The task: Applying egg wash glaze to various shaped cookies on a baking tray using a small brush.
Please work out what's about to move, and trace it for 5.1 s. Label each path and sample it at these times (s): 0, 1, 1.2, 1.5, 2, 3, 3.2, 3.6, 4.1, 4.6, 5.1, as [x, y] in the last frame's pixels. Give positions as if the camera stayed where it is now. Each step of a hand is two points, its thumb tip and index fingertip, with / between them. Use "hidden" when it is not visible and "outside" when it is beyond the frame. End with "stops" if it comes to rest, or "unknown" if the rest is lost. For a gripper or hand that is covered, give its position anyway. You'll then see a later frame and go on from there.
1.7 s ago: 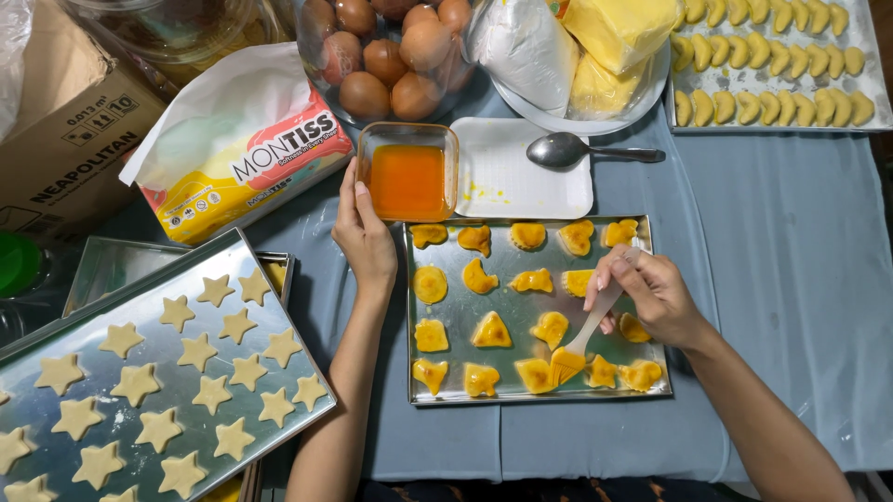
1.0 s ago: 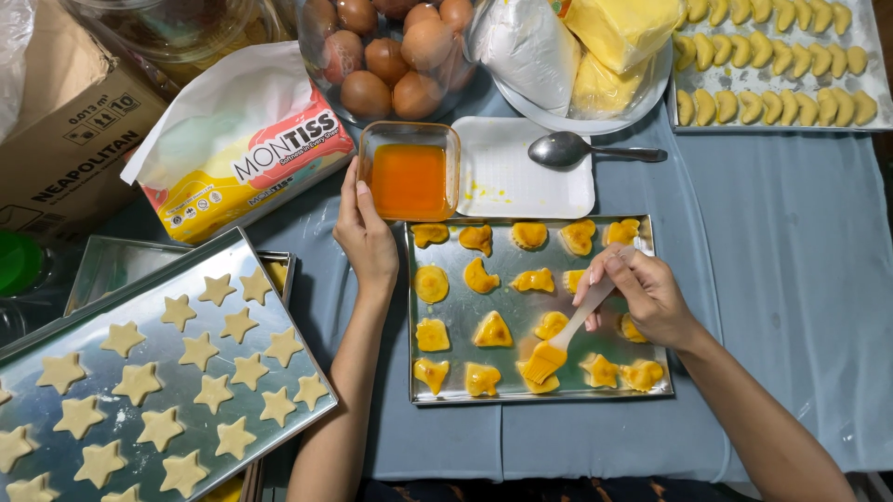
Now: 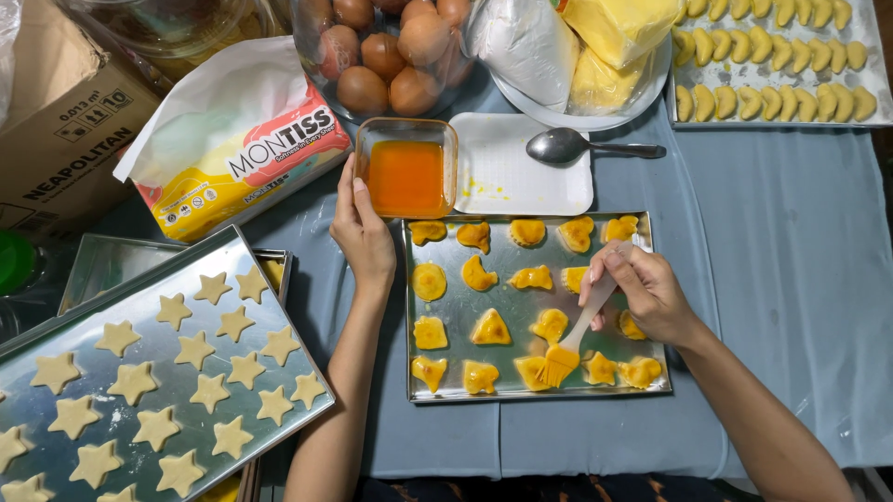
right hand: [614, 254]/[593, 282] [618, 253]/[597, 280] [617, 252]/[596, 280] [619, 252]/[596, 279] [644, 241]/[617, 266] [625, 245]/[602, 260] [627, 243]/[604, 256] [627, 243]/[605, 256] [620, 247]/[598, 260] [607, 256]/[589, 271] [612, 248]/[592, 265]

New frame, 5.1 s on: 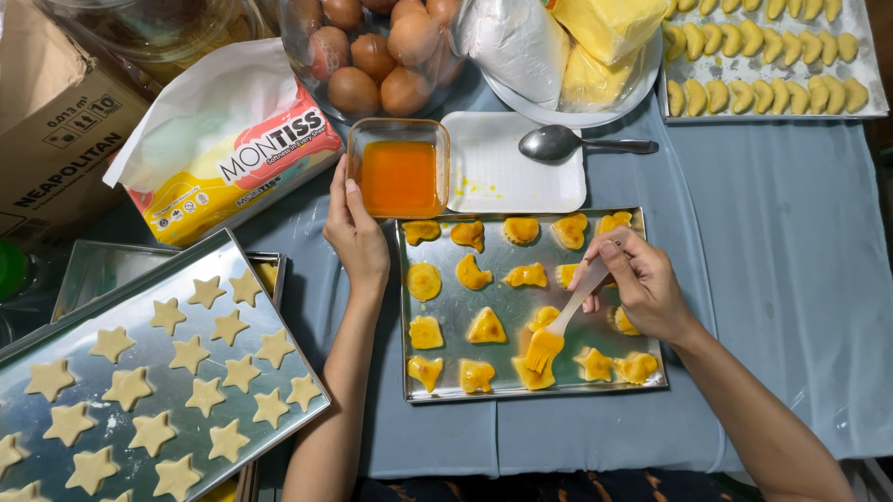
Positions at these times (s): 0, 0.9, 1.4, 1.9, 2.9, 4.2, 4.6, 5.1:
pastry brush with translucent handle: [572, 305] [569, 309] [550, 236] [468, 191] [592, 228] [579, 325] [575, 324] [578, 314]
right hand: [605, 245]/[585, 262] [599, 252]/[581, 269] [635, 189]/[613, 191] [508, 183]/[499, 185] [675, 205]/[659, 210] [614, 274]/[597, 277] [614, 276]/[598, 279] [626, 267]/[610, 270]

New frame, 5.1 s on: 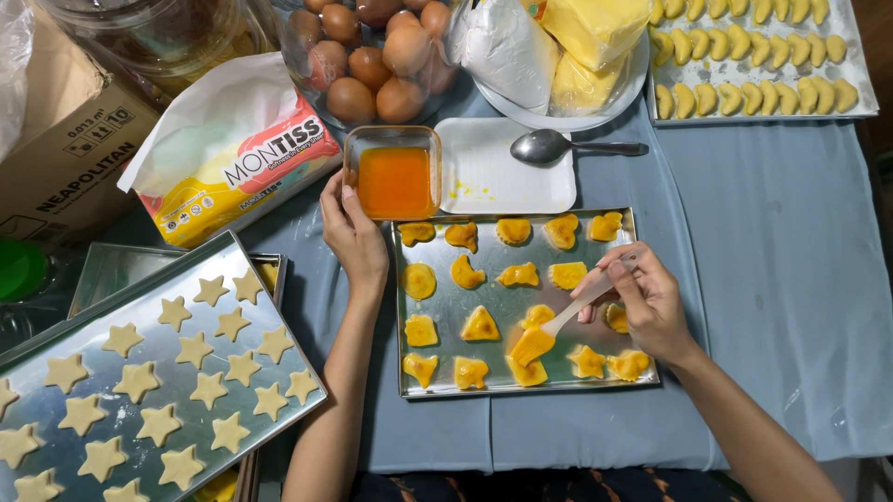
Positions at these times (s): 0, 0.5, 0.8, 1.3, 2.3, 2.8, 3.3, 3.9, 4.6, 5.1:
pastry brush with translucent handle: [569, 312] [579, 312] [583, 307] [588, 293] [588, 281] [568, 310] [544, 185] [417, 162] [418, 151] [361, 179]
square glass bowl of egg wash: [393, 173] [393, 173] [393, 173] [393, 173] [393, 173] [393, 173] [393, 173] [391, 176] [386, 173] [331, 218]
left hand: [340, 190]/[342, 172] [342, 192]/[333, 175] [354, 198]/[349, 216] [374, 207]/[385, 248] [334, 212]/[353, 241] [333, 209]/[337, 218] [334, 209]/[334, 213] [342, 201]/[333, 177] [355, 208]/[326, 185] [337, 263]/[280, 250]
right hand: [616, 265]/[600, 269] [620, 259]/[604, 263] [621, 255]/[605, 260] [630, 241]/[611, 248] [630, 222]/[612, 228] [600, 255]/[592, 246] [599, 128]/[595, 125] [447, 117]/[474, 92] [432, 109]/[467, 72] [358, 143]/[379, 96]

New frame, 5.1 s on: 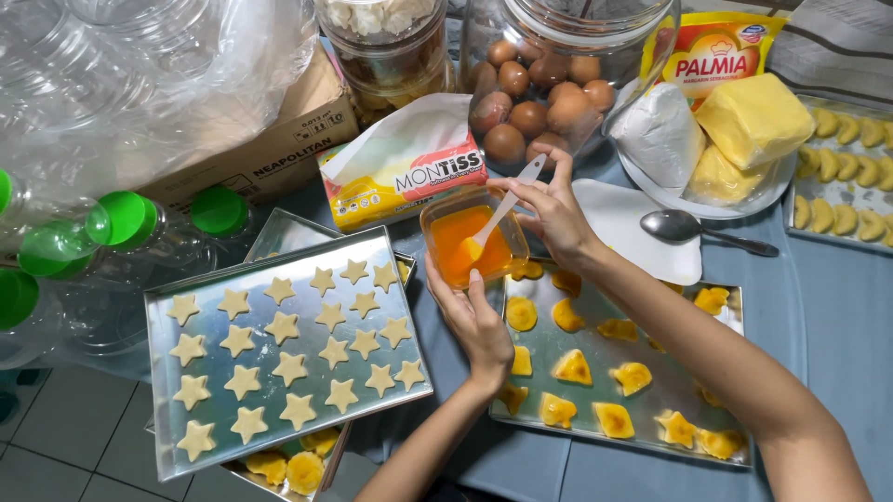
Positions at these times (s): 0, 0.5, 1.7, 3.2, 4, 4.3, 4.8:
pastry brush with translucent handle: [502, 211] [483, 216] stops
metal spoon: [706, 233] [706, 233] [706, 233] [660, 221] [656, 229] [647, 217] [665, 219]
left hand: [472, 276]/[425, 253] [465, 281]/[419, 262] [454, 310]/[445, 311] [582, 217]/[551, 206] [543, 231]/[556, 204] [539, 235]/[551, 206] [560, 230]/[569, 205]
right hand: [512, 181]/[536, 147] [487, 194]/[510, 152] [727, 247]/[726, 233] [682, 238]/[679, 228] [680, 251]/[677, 247] [668, 236]/[667, 240] [693, 232]/[678, 232]

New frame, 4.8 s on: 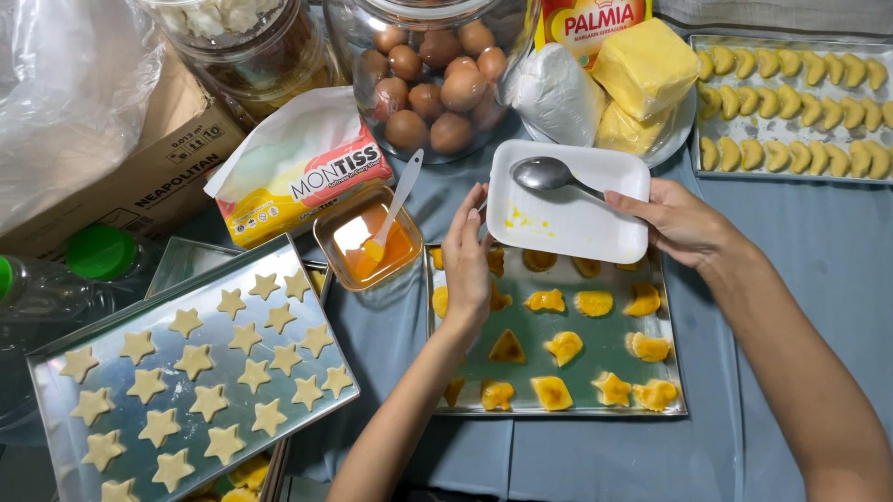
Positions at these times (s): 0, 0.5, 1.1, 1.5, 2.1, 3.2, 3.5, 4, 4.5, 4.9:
white foam tray: [568, 201] [570, 227] [538, 191] [542, 271] [421, 358] [370, 360] stops
metal spoon: [576, 184] [570, 212] [544, 176] [532, 255] [398, 349] [372, 319] stops
metal baking tray of assorted glazed cookies: [553, 328] [553, 328] [553, 328] [553, 328] [553, 328] [553, 328] [550, 329] [556, 325] [549, 280] [542, 284]
left hand: [470, 214]/[479, 185] [474, 231]/[457, 206] [475, 235]/[449, 210] [439, 370]/[443, 347] [421, 439]/[412, 430] [393, 410]/[396, 405] [418, 418]/[422, 404] [445, 413]/[455, 400] [434, 358]/[447, 362] [591, 438]/[575, 423]
right hand: [605, 193]/[595, 195] [606, 217]/[589, 210] [572, 187]/[569, 178] [566, 253]/[555, 250] [415, 334]/[421, 329] [471, 261]/[471, 250] [603, 239]/[596, 231] [565, 238]/[565, 237] [558, 197]/[555, 189] [431, 182]/[439, 186]

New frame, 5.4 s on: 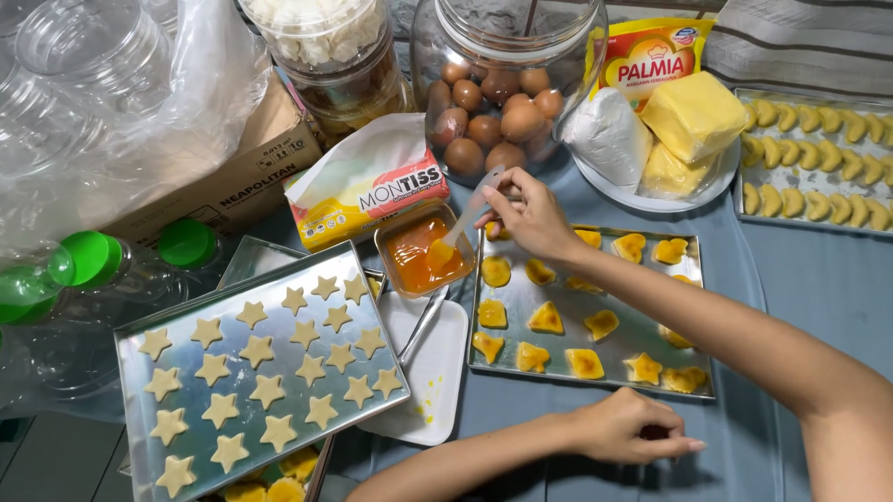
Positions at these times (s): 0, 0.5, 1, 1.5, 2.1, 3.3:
pastry brush with translucent handle: [467, 216] [492, 239] [507, 244] [513, 240] [520, 244] [594, 231]
left hand: [695, 448]/[665, 454] [679, 410]/[667, 431] stops
right hand: [485, 192]/[490, 196] [503, 246]/[502, 240] [530, 242]/[540, 236] [549, 239]/[545, 231] [549, 245]/[542, 234] [652, 208]/[643, 210]

